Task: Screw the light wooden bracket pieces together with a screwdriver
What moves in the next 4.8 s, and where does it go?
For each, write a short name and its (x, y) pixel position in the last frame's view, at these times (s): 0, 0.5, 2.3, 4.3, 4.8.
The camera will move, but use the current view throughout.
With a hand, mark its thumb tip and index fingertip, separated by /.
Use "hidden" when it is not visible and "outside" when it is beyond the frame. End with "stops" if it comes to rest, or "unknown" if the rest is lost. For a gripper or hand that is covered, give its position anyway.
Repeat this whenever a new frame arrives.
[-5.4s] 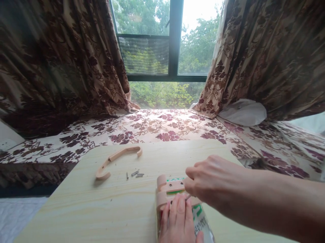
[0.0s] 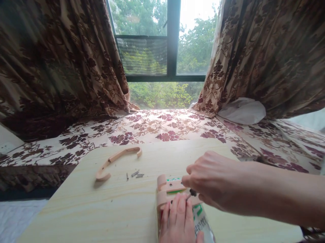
left hand: (205, 229)/(190, 202) (201, 225)/(189, 201) (197, 207)/(190, 196) unknown
right hand: (201, 191)/(203, 196) (200, 191)/(205, 195) (200, 195)/(208, 206) (200, 190)/(206, 195) (199, 188)/(205, 195)

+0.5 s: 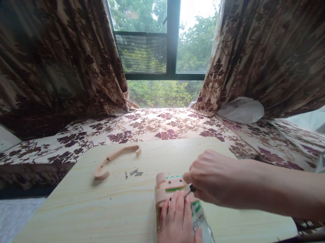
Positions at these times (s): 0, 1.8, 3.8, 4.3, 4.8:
black-handled screwdriver: (193, 188) (188, 194) (193, 189) (190, 187) (188, 189)
left hand: (199, 222)/(188, 198) (195, 204)/(189, 193) unknown
right hand: (199, 188)/(204, 192) (198, 192)/(206, 203) (199, 188)/(204, 192) (198, 185)/(203, 192) (199, 187)/(198, 192)

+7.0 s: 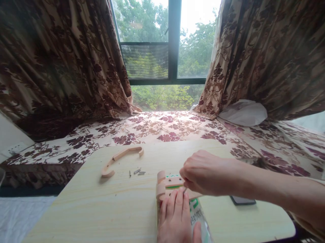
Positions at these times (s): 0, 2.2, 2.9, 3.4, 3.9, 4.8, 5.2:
black-handled screwdriver: (186, 188) hidden hidden (203, 185) (196, 177) (192, 181) (187, 177)

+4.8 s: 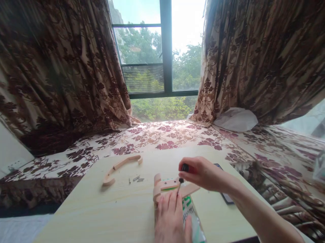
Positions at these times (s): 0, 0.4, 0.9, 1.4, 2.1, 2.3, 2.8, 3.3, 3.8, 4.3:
black-handled screwdriver: (182, 178) (179, 176) (173, 164) (174, 167) (174, 165) (174, 164) (173, 164) (175, 164) stops
left hand: (185, 212)/(181, 193) (193, 219)/(180, 193) (183, 198)/(174, 180) (186, 200)/(176, 180) (183, 199)/(175, 181) stops
right hand: (181, 174)/(182, 175) (175, 169)/(179, 171) (168, 159)/(173, 161) (171, 164)/(174, 165) (171, 162)/(174, 163) (171, 161)/(175, 162) (171, 162)/(175, 161) (172, 161)/(177, 160) (173, 162)/(175, 161) (173, 163)/(174, 163)

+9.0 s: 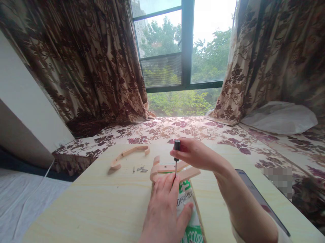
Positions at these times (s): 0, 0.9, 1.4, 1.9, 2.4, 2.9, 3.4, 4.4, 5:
right hand: (172, 154)/(180, 156) (173, 157)/(176, 159) (171, 154)/(181, 155) (171, 156)/(178, 157) (171, 154)/(178, 158) (170, 156)/(175, 160) (172, 156)/(176, 160) (172, 158)/(176, 160) (173, 161)/(174, 164)

